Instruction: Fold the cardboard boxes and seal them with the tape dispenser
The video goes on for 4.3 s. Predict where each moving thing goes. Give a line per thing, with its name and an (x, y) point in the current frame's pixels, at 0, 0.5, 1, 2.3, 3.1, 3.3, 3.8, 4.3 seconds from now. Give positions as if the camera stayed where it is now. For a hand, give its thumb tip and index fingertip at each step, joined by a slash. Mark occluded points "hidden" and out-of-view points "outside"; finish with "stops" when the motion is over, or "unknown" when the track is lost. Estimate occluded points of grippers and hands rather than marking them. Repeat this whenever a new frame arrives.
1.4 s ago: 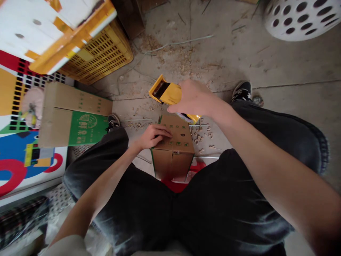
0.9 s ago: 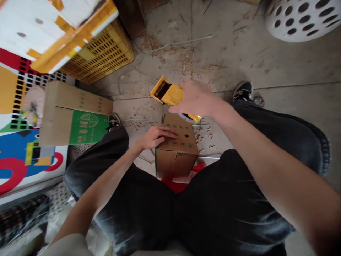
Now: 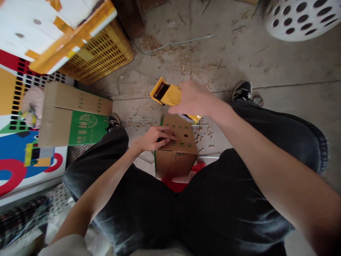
left hand: (169, 140)/(177, 141) (166, 136)/(171, 134) (165, 139)/(172, 134) (168, 134)/(169, 131) (168, 128)/(165, 128) (170, 128)/(169, 128) (168, 128)/(170, 126) (169, 137)/(173, 137)

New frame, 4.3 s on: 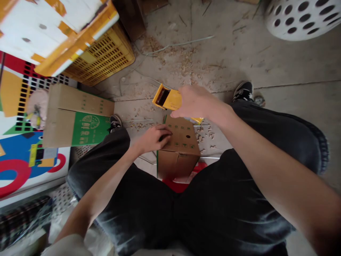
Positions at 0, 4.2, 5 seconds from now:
small brown and green cardboard box: (177, 148) (158, 126) (151, 130)
yellow tape dispenser: (176, 102) (160, 84) (155, 98)
left hand: (169, 138)/(173, 137) (156, 130)/(160, 122) (147, 129)/(148, 119)
right hand: (174, 116)/(178, 102) (152, 86)/(160, 81) (151, 104)/(155, 96)

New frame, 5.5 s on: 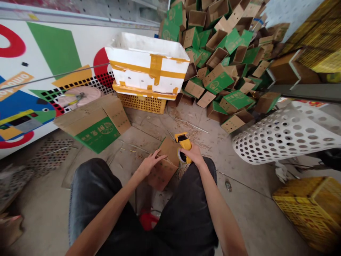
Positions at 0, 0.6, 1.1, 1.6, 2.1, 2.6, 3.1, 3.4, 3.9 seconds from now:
yellow tape dispenser: (184, 148) (182, 147) (182, 147) (181, 148) (182, 147) (179, 147) (177, 148) (178, 147) hidden
left hand: (154, 165)/(166, 156) (156, 162)/(166, 154) (158, 160)/(164, 153) (159, 160)/(167, 154) (158, 160)/(165, 151) (157, 162)/(168, 150) (155, 160)/(166, 150) (158, 157)/(165, 147) (161, 160)/(159, 161)
right hand: (180, 149)/(184, 147) (179, 149)/(182, 146) (178, 149)/(182, 145) (178, 150)/(181, 147) (179, 149)/(182, 146) (175, 149)/(178, 146) stops

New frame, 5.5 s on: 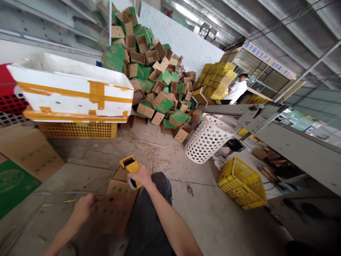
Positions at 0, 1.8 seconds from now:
small brown and green cardboard box: (116, 203) (121, 193)
yellow tape dispenser: (132, 172) (135, 166)
left hand: (96, 201)/(97, 203) (118, 195)/(126, 175)
right hand: (128, 176)/(134, 170) (131, 169)/(135, 165)

